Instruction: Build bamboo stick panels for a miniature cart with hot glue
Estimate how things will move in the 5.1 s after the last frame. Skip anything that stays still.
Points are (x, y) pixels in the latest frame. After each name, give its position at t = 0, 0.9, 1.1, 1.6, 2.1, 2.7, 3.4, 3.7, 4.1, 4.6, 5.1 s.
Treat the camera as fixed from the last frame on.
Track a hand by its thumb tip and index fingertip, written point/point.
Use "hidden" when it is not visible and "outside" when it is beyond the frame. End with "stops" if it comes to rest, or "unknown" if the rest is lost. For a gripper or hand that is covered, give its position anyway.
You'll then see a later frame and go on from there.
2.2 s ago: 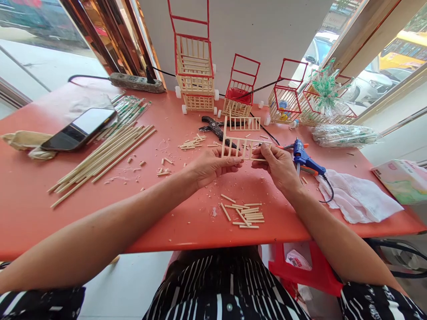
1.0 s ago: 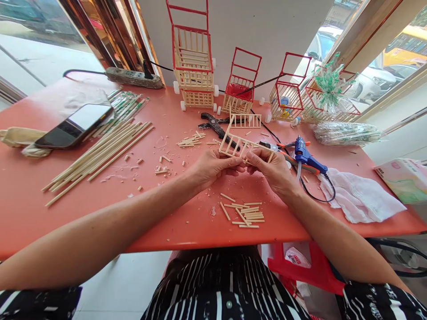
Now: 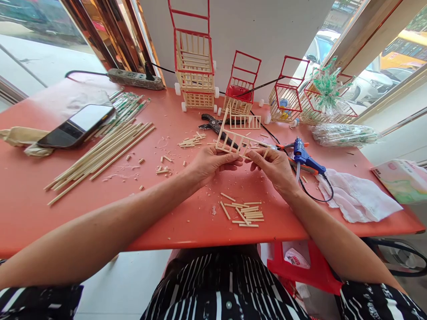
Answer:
ladder-shaped bamboo stick panel: (239, 146) (229, 131) (232, 133) (236, 137) (241, 139) (237, 144) (235, 151) (234, 154) (232, 153) (227, 152) (226, 155)
left hand: (247, 154)/(239, 155) (236, 138)/(226, 140) (238, 141)/(229, 143) (242, 150)/(235, 147) (240, 145)/(232, 147) (246, 152)/(234, 154) (223, 129)/(218, 113) (234, 147)/(234, 148) (229, 146)/(230, 150) (224, 144)/(224, 149) (225, 148)/(226, 151)
right hand: (247, 150)/(245, 157) (274, 132)/(280, 154) (265, 141)/(264, 147) (261, 141)/(256, 151) (264, 140)/(258, 149) (259, 142)/(255, 152) (253, 146)/(253, 156) (251, 150)/(250, 159) (250, 151)/(259, 153) (233, 191)/(240, 192) (235, 207)/(240, 203)

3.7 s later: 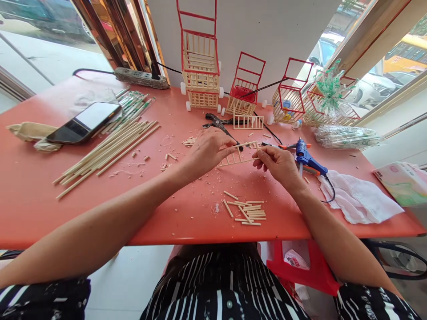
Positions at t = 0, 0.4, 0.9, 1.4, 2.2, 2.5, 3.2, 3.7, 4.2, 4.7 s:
ladder-shaped bamboo stick panel: (238, 154) (236, 153) (230, 151) (229, 154) (232, 153) (236, 159) (235, 167) stops
short bamboo stick: hidden hidden hidden hidden (246, 174) (253, 163) (247, 165) stops
left hand: (238, 147)/(238, 147) (232, 146)/(234, 150) (228, 143)/(228, 148) (228, 147)/(229, 151) (228, 146)/(229, 150) (235, 151)/(236, 153) unknown
right hand: (254, 149)/(253, 159) (253, 150)/(262, 153) (236, 189)/(243, 190) (237, 205)/(243, 202) (244, 176)/(247, 180) (253, 157)/(254, 162) (247, 161)/(248, 166) stops

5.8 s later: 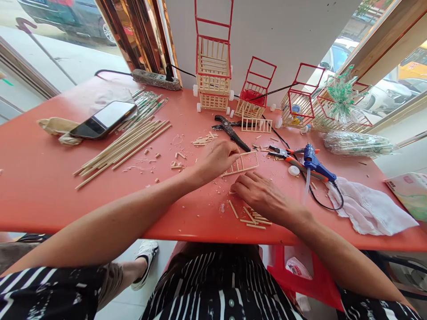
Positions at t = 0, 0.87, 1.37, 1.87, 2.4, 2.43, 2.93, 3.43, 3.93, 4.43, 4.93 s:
blue hot glue gun: (314, 162) (314, 162) (314, 162) (314, 162) (314, 162) (314, 162) (312, 160) (315, 158) (316, 131) (293, 143) (290, 145)
short bamboo stick: (233, 192) (257, 162) (255, 164) (255, 165) (255, 154) (256, 153) (255, 161) (245, 150) (240, 142) stops
left hand: (237, 153)/(237, 160) (244, 157)/(245, 160) (247, 158)/(248, 162) (248, 159)/(249, 164) (243, 155)/(247, 152) (247, 157)/(252, 151) (257, 162)/(254, 165) (253, 154)/(249, 154) (248, 145)/(243, 146) stops
right hand: (236, 190)/(236, 194) (255, 160)/(254, 163) (253, 161)/(252, 164) (253, 160)/(253, 164) (258, 155)/(259, 157) (258, 154)/(259, 157) (305, 148)/(304, 140) (321, 165)/(319, 159) (301, 141)/(297, 146) (279, 154)/(284, 163) (277, 155)/(283, 165)

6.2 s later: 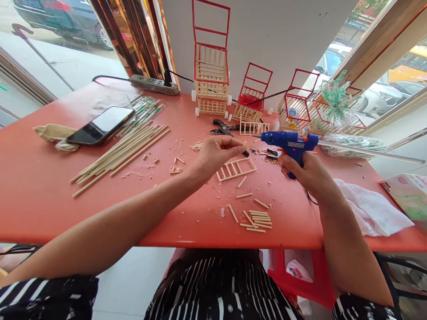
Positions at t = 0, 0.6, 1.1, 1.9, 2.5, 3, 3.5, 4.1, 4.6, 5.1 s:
blue hot glue gun: (292, 145) (281, 151) (281, 150) (281, 151) (278, 152) (304, 149) (308, 163) (314, 163) stops
short bamboo stick: (241, 146) (235, 137) (235, 138) (235, 139) (235, 138) (238, 144) (246, 154) (253, 161) (256, 156) (266, 155)
left hand: (250, 148)/(244, 149) (239, 135)/(234, 140) (242, 135)/(233, 140) (242, 136)/(234, 140) (243, 136)/(233, 141) (250, 145)/(238, 145) (257, 156)/(246, 156) (257, 159)/(251, 160) (268, 161)/(251, 159) (232, 152)/(240, 145)
right hand: (277, 156)/(283, 165) (268, 162)/(275, 169) (269, 161)/(276, 170) (269, 162)/(277, 171) (266, 163)/(273, 170) (295, 156)/(302, 156) (303, 172)/(311, 164) (276, 155)/(277, 154) (250, 163)/(254, 166) (261, 154)/(265, 159)

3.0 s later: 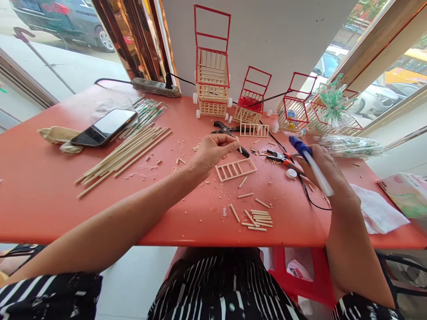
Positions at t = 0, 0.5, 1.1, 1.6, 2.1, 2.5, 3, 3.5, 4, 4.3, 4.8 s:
blue hot glue gun: (302, 149) (307, 163) (310, 163) stops
short bamboo stick: (239, 145) (247, 155) (254, 161) (256, 157) (266, 155) (268, 155) (262, 155) (258, 158) (258, 158) (259, 157) (251, 160)
left hand: (251, 146)/(239, 146) (257, 157)/(246, 157) (258, 159)/(252, 161) (268, 161)/(252, 159) (233, 152)/(241, 146) (220, 147)/(235, 144) (228, 160)/(228, 163) stops
right hand: (294, 156)/(300, 156) (302, 172)/(310, 164) (276, 156)/(277, 154) (251, 163)/(255, 166) (262, 154)/(266, 159) (264, 152)/(267, 157) (259, 156)/(263, 158) (257, 160)/(259, 162) (253, 159)/(259, 163) (253, 158)/(259, 163) (252, 161)/(253, 163)

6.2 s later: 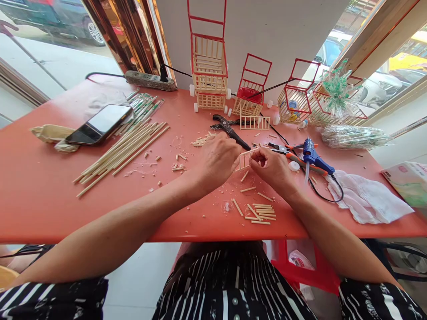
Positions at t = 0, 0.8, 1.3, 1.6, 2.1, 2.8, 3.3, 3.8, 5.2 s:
ladder-shaped bamboo stick panel: (238, 163) (237, 162) (238, 163) (238, 163) (241, 155) (241, 162) (241, 162) (249, 150) (252, 150)
short bamboo stick: (250, 158) (249, 159) (249, 160) (250, 160) (250, 152) (253, 161) (253, 160) (259, 149) (264, 150)
left hand: (234, 155)/(233, 162) (234, 156)/(234, 163) (234, 158)/(235, 164) (235, 157)/(235, 164) (236, 148)/(239, 151) (238, 153)/(244, 157) (239, 152)/(243, 156) (235, 121)/(234, 114) (244, 135)/(239, 141)
right hand: (253, 161)/(252, 162) (252, 162)/(252, 164) (254, 162)/(253, 164) (254, 160)/(253, 162) (259, 147)/(260, 152) (247, 161)/(254, 167) (250, 159)/(255, 165) (261, 145)/(263, 156) (257, 152)/(261, 158)

